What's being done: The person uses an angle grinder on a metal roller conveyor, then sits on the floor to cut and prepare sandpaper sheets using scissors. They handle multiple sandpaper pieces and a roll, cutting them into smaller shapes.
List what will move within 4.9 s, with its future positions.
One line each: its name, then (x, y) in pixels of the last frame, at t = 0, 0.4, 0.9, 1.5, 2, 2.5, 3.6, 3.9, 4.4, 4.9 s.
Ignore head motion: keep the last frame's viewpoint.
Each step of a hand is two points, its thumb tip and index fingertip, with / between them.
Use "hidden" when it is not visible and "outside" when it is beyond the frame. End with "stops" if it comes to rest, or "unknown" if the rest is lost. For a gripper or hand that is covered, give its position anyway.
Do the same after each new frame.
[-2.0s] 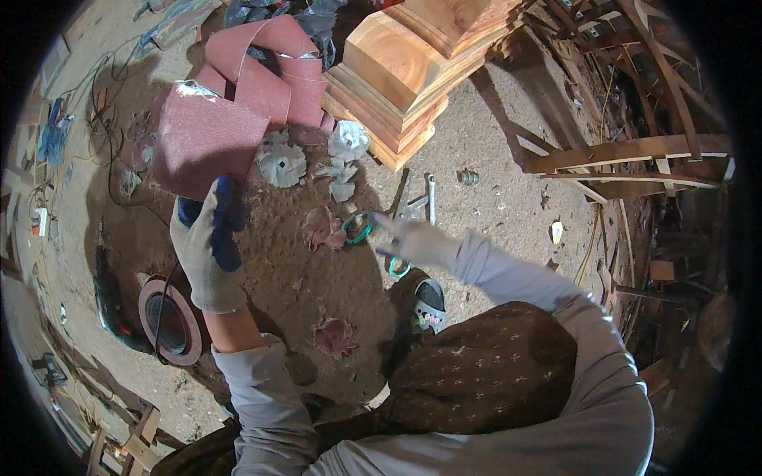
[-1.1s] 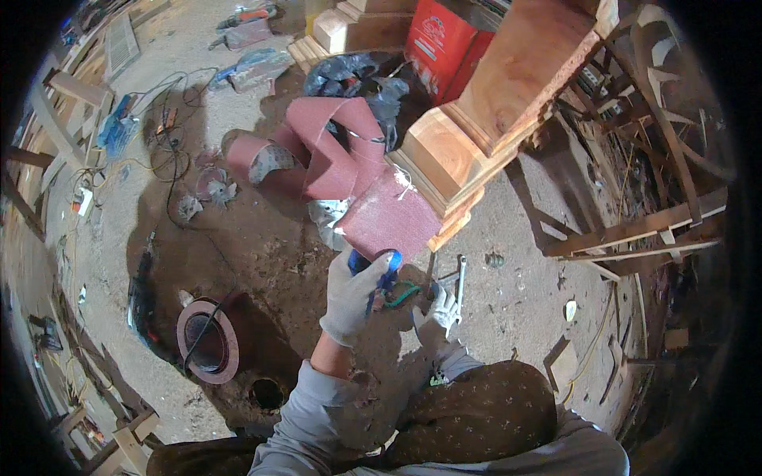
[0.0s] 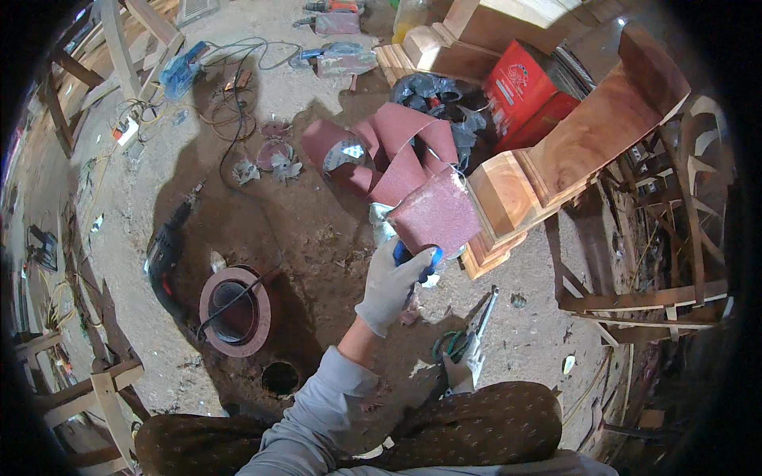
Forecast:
square red sandpaper piece with frayed edge: (436, 214) (421, 212) (440, 215) (481, 232) (476, 239) (475, 239) (478, 246) (478, 248) (476, 251) (462, 263)
green-handled scissors: (464, 336) (469, 340) (505, 302) (483, 301) (488, 303) (485, 300) (467, 311) (465, 311) (460, 309) (497, 301)
left hand: (431, 249)/(427, 245) (418, 244)/(418, 241) (436, 246)/(436, 243) (483, 269)/(476, 258) (484, 276)/(479, 264) (481, 278)/(474, 265) (453, 253)/(441, 230) (447, 250)/(438, 236) (451, 253)/(449, 254) (437, 260)/(452, 241)
right hand: (444, 352)/(474, 334) (456, 344)/(460, 334) (500, 320)/(487, 309) (471, 333)/(465, 303) (482, 324)/(466, 302) (477, 326)/(465, 302) (465, 329)/(452, 309) (459, 334)/(453, 313) (457, 333)/(443, 314) (504, 309)/(474, 301)

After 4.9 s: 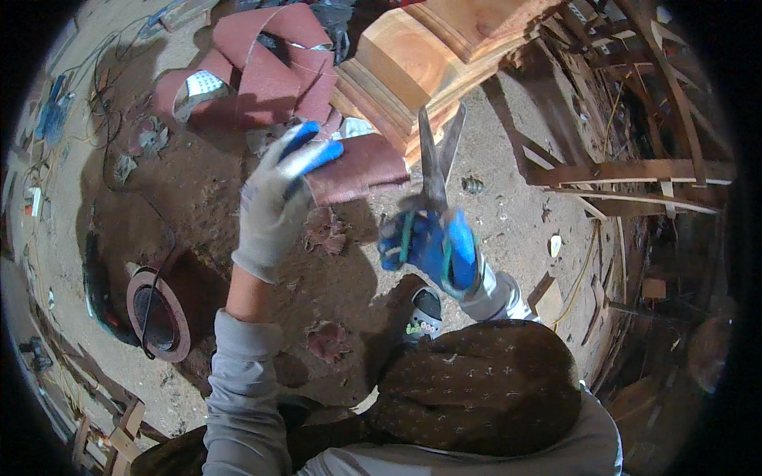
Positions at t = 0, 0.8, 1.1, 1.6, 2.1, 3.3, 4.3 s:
square red sandpaper piece with frayed edge: (355, 167) (351, 124) (357, 132) (348, 131) (342, 133) (322, 167) (213, 215)
green-handled scissors: (432, 202) (416, 236) (400, 217) (394, 210) (370, 221) (361, 243) (375, 263)
left hand: (316, 174)/(329, 140) (329, 164)/(332, 162) (339, 174)/(336, 164) (323, 170)/(328, 169) (324, 170)/(326, 171) (318, 202)/(327, 203) (244, 230)/(265, 232)
right hand: (443, 212)/(401, 209) (422, 223)/(398, 222) (411, 215)/(381, 216) (393, 224)/(376, 225) (357, 245)/(354, 219) (376, 245)/(352, 238) (390, 270)/(392, 232)

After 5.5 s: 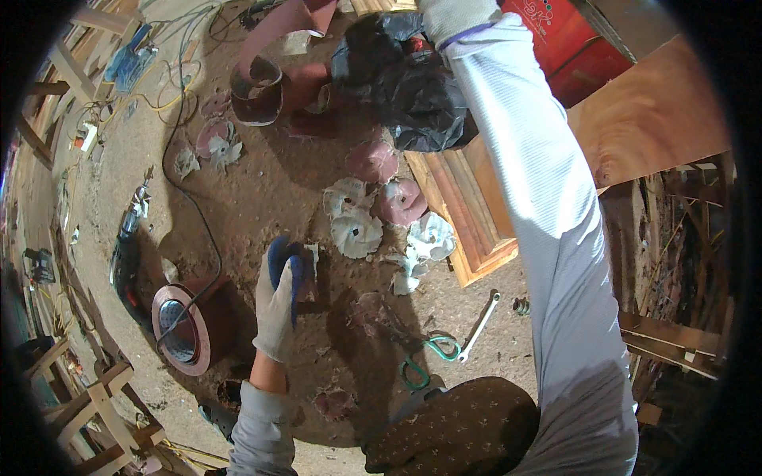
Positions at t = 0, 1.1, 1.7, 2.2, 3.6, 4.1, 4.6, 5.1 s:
long curled red sandpaper strip: (280, 65) (301, 65) stops
red sandpaper sheet with printed backing: hidden (315, 208) (344, 237) (436, 265) (453, 209) (469, 195) (485, 180) (319, 339)
left hand: (289, 261)/(285, 240) (282, 251)/(281, 227) (343, 277)/(336, 230) (284, 133)/(264, 108) (237, 401)/(228, 387) outside (192, 371)/(173, 339) (222, 351)/(211, 340)
right hand: outside (358, 214)/(341, 205) (392, 277)/(392, 246) (463, 253)/(460, 237) (476, 195)/(470, 177) (480, 172)/(477, 155) (496, 156)/(490, 144) (310, 320)/(305, 298)

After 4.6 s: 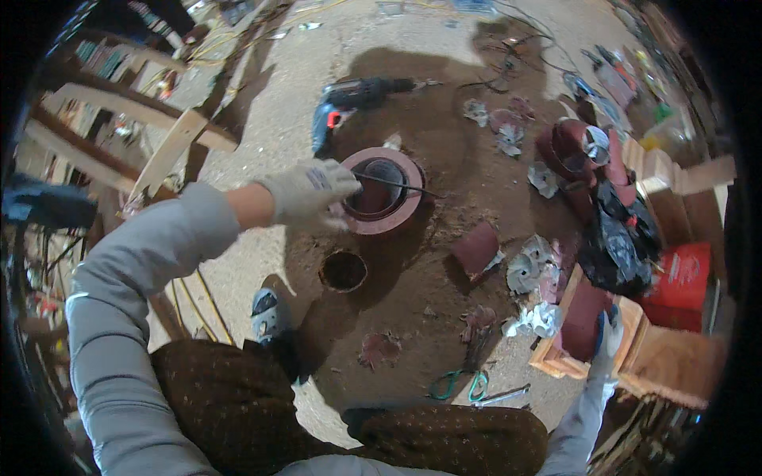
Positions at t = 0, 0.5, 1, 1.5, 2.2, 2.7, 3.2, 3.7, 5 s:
red sandpaper sheet with printed backing: (585, 319) (469, 306) (423, 245) (463, 243) (410, 278) (407, 276) (398, 284) (434, 249) (434, 277)
black power cord: (443, 198) (443, 198) (406, 199) (417, 163) (422, 179) (432, 178) (432, 178) (422, 173) (433, 167)
left hand: (339, 223)/(355, 189) (365, 237)/(365, 221) (350, 225)/(356, 207) (335, 162)/(350, 157) (326, 180)/(339, 168) (345, 184)/(353, 178) (370, 198)/(380, 195) (340, 155)/(343, 142) (358, 181)/(372, 151)
right hand: (603, 312)/(604, 304) (489, 291)/(488, 276) (399, 203)/(406, 187) (453, 190)/(446, 169) (389, 239)/(387, 224) (381, 231)/(380, 224) (381, 238)/(376, 230) (433, 202)/(438, 190) (413, 224)/(409, 200)

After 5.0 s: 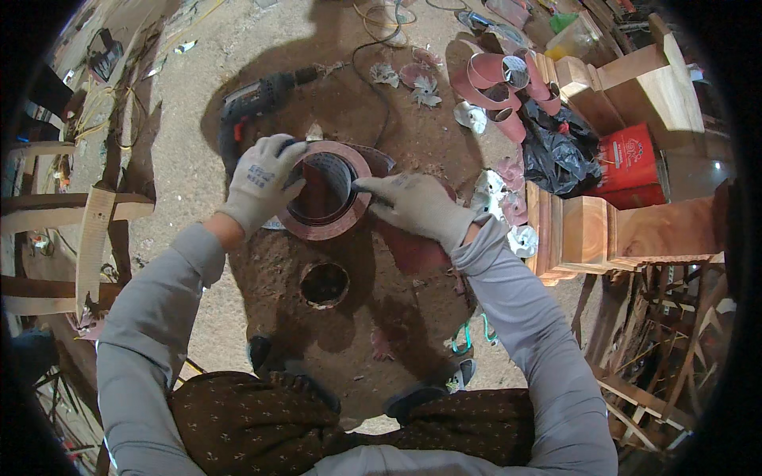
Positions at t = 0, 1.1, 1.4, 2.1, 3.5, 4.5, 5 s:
red sandpaper sheet with printed backing: (417, 248) (376, 238) (424, 185) (541, 184) hidden hidden hidden
large red sandpaper roll: (323, 189) (319, 193) (322, 196) (355, 215) (312, 338) (484, 339) (488, 314)
left hand: (300, 182)/(304, 146) (291, 96)/(302, 92) (305, 130)/(306, 131) (417, 35)/(420, 18) unknown
right hand: (374, 205)/(361, 182) (353, 183)/(355, 172) (421, 115)/(416, 91) (545, 62)/(543, 23) unknown

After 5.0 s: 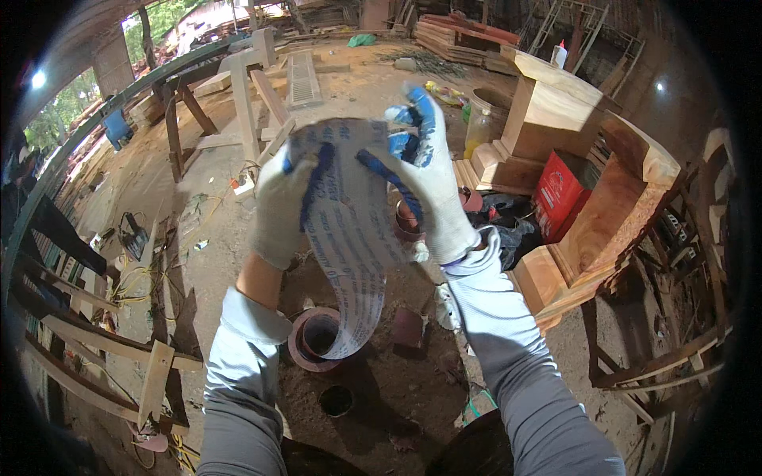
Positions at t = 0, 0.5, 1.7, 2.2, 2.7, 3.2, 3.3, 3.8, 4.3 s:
green-handled scissors: (477, 397) (477, 397) (477, 397) (469, 399) (469, 401) (491, 339) (486, 328) (468, 314) (468, 311)
large red sandpaper roll: (320, 338) (322, 338) (345, 334) (353, 344) (343, 346) (343, 356) (354, 357) (369, 357) (369, 355)
left hand: (316, 161)/(319, 155) (274, 134)/(284, 117) (376, 176)/(371, 173) (409, 187)/(400, 185) (398, 163)/(392, 152) (419, 161)/(414, 152) (445, 167)/(443, 161) (466, 183)/(464, 174) (455, 185)/(453, 172)
right hand: (369, 140)/(400, 96) (356, 222)/(349, 213) (481, 416)/(487, 383) (473, 420)/(485, 393) (468, 418)/(485, 386) (495, 361)/(504, 327) (498, 353)/(505, 310) (489, 337)/(497, 306) (487, 340)/(493, 305)

